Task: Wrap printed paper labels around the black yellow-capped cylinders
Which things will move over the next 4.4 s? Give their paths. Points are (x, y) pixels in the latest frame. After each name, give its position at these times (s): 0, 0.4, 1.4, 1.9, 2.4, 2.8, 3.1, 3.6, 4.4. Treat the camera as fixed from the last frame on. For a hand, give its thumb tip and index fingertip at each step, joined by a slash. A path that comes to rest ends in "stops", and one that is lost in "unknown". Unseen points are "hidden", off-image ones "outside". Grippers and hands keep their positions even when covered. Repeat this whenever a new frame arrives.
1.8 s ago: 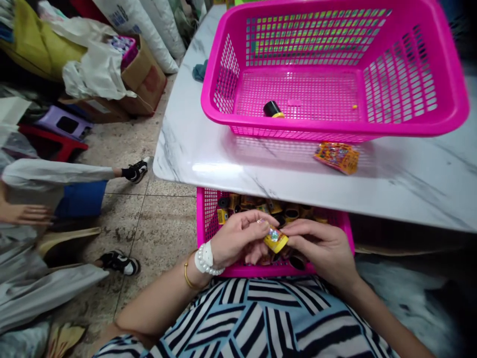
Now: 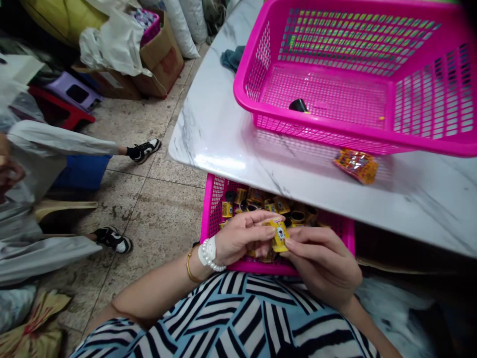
yellow printed label: hidden hidden (350, 159) (291, 206) (298, 197) (287, 193) (279, 188) (280, 197) (257, 192)
left hand: (281, 234)/(284, 228) (284, 240)/(267, 252) (236, 195)/(234, 187) (287, 205)/(282, 213) (280, 202)/(283, 203) (273, 197)/(270, 193) (269, 197)/(269, 200) (267, 192)/(267, 199) (251, 193)/(245, 207)
right hand: (287, 248)/(286, 245) (278, 247)/(278, 248) (349, 166)/(352, 168) (294, 208)/(294, 186) (305, 196)/(300, 212) (290, 201)/(288, 205) (282, 198)/(283, 208) (288, 201)/(288, 216) (291, 104)/(304, 100)

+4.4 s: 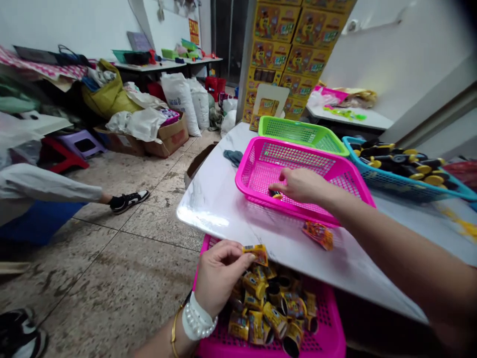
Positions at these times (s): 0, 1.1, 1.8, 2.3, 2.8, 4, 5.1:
black yellow-capped cylinder: (274, 192) (292, 268) (288, 262) (291, 262) (290, 273) (281, 281) (270, 292)
yellow printed label: (256, 254) (269, 250) (265, 253) (270, 255) (271, 264) (263, 274) (269, 289)
left hand: (251, 254)/(246, 268) (273, 250)/(266, 254) (265, 246)/(259, 253) (269, 248)/(265, 256) (271, 255)/(265, 263) (273, 275)/(269, 269) (282, 290)/(277, 292)
right hand: (274, 189)/(282, 188) (295, 270)/(293, 255) (286, 265)/(285, 251) (289, 268)/(288, 255) (285, 278)/(288, 265) (284, 293)/(282, 259) (278, 305)/(282, 291)

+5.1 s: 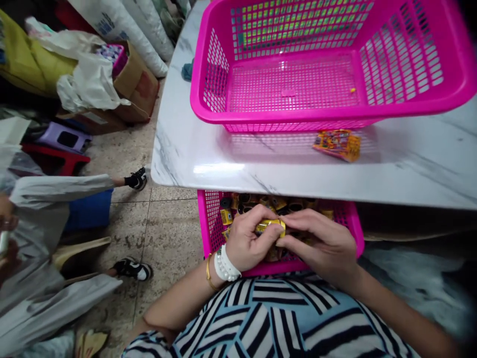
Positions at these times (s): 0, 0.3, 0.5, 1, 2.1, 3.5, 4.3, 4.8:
black yellow-capped cylinder: (273, 228) (279, 227) (281, 231) (286, 233) (284, 231) (288, 232) (290, 226) (296, 230)
yellow printed label: (268, 228) (274, 226) (277, 230) (282, 232) (280, 230) (285, 231) (288, 226) (293, 230)
left hand: (283, 226)/(279, 227) (281, 229)/(277, 216) (282, 241)/(282, 225) (283, 236)/(278, 224) (290, 229)/(277, 221) (291, 221)/(275, 228) (291, 216)/(278, 246) (303, 229)/(287, 239)
right hand: (281, 239)/(282, 227) (288, 238)/(292, 226) (289, 242)/(291, 232) (295, 246)/(295, 230) (297, 241)/(296, 233) (297, 237)/(292, 223) (294, 238)/(292, 218) (299, 230)/(290, 221)

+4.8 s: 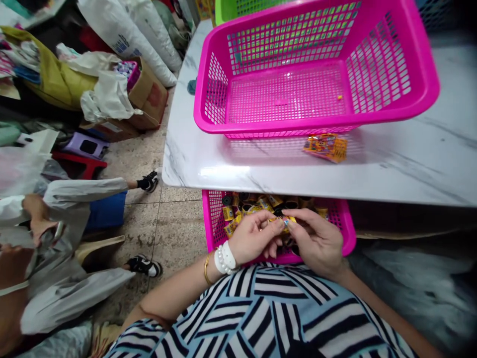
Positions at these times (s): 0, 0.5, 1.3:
black yellow-capped cylinder: (285, 224) (275, 224) (249, 224)
yellow printed label: (283, 224) (274, 224) (248, 225)
left hand: (289, 221)/(278, 231) (274, 217)/(271, 224) (251, 237)/(246, 224)
right hand: (289, 224)/(282, 216) (282, 229)/(274, 214) (259, 227)/(254, 219)

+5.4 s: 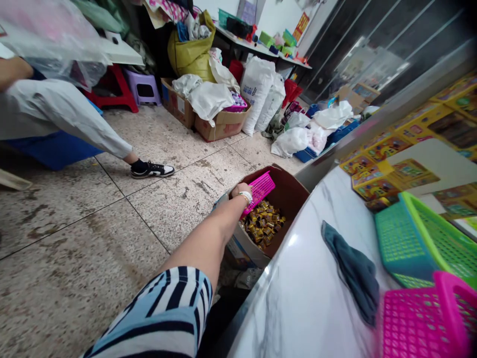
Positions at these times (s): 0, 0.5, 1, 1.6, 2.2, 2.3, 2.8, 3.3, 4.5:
pink plastic basket: (257, 192) (264, 196) (309, 113) (400, 236) (398, 226) (395, 226) (428, 239) (423, 244) (466, 238)
pink plastic basket: (432, 323) (432, 323) (432, 323) outside outside outside outside outside outside
left hand: (260, 186)/(255, 184) (257, 181)/(250, 179) (269, 169)/(257, 170) outside (336, 343)/(308, 303) (333, 337)/(303, 306) outside/(324, 330) outside/(330, 339) outside/(339, 344)

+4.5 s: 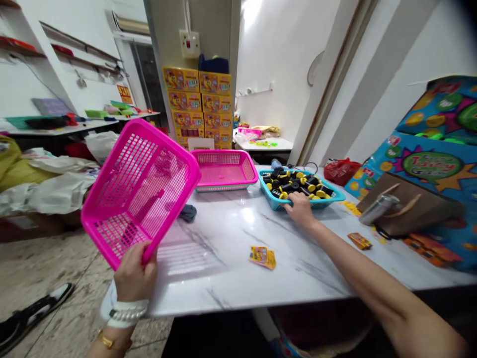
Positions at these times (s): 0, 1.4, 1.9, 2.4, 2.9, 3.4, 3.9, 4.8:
stack of yellow printed labels: (262, 258) (262, 258) (262, 258) (262, 258) (262, 258) (263, 255) (267, 269) (267, 270)
pink plastic basket: (142, 194) (127, 191) (150, 182) (153, 188) (155, 185) (161, 182) (165, 180) (182, 185)
blue basket of black and yellow parts: (300, 188) (299, 202) stops
left hand: (153, 250)/(154, 248) (151, 248)/(153, 251) (163, 246)/(158, 251) (164, 248)/(158, 255) (165, 249)/(164, 250) (166, 249)/(167, 249) (167, 254)/(170, 250) (166, 263)/(174, 249)
right hand: (283, 202)/(286, 196) (180, 242)/(180, 230) (212, 284)/(212, 290) (331, 308)/(320, 299) (305, 345)/(291, 334) (260, 264)/(259, 240) (269, 286)/(261, 262) (270, 291)/(267, 269)

